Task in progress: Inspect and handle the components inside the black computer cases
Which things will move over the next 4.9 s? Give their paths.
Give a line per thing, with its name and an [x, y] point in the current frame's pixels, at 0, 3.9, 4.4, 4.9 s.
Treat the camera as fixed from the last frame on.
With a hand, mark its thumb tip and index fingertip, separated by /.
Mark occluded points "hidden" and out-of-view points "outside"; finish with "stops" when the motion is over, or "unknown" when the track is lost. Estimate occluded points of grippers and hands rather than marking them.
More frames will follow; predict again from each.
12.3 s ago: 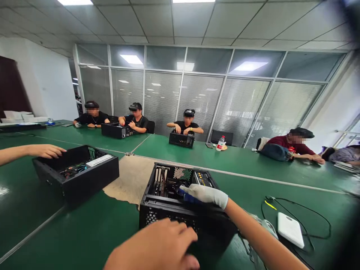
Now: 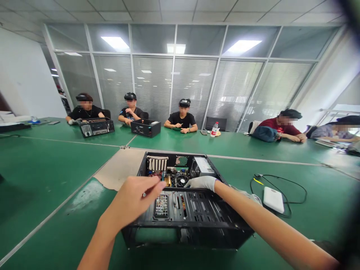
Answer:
black computer case with wide drive bracket: [184, 201] [85, 161] stops
right hand: [189, 193]/[183, 194] [161, 211]/[155, 207] [166, 195]/[163, 196] [188, 182]/[185, 188]

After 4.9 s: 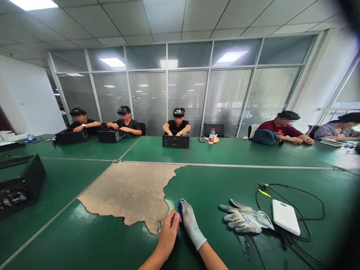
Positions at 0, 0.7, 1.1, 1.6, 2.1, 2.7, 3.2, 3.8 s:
black computer case with teal fan: [175, 141] [175, 141] [175, 141] [175, 141] [177, 169] [183, 223] [182, 222] [179, 220]
right hand: [181, 201]/[179, 208] [176, 208]/[171, 205] [175, 209]/[171, 204] [181, 184]/[181, 180] [172, 172]/[179, 171] [193, 225]/[192, 233] [191, 227]/[188, 231] [195, 227]/[190, 231]

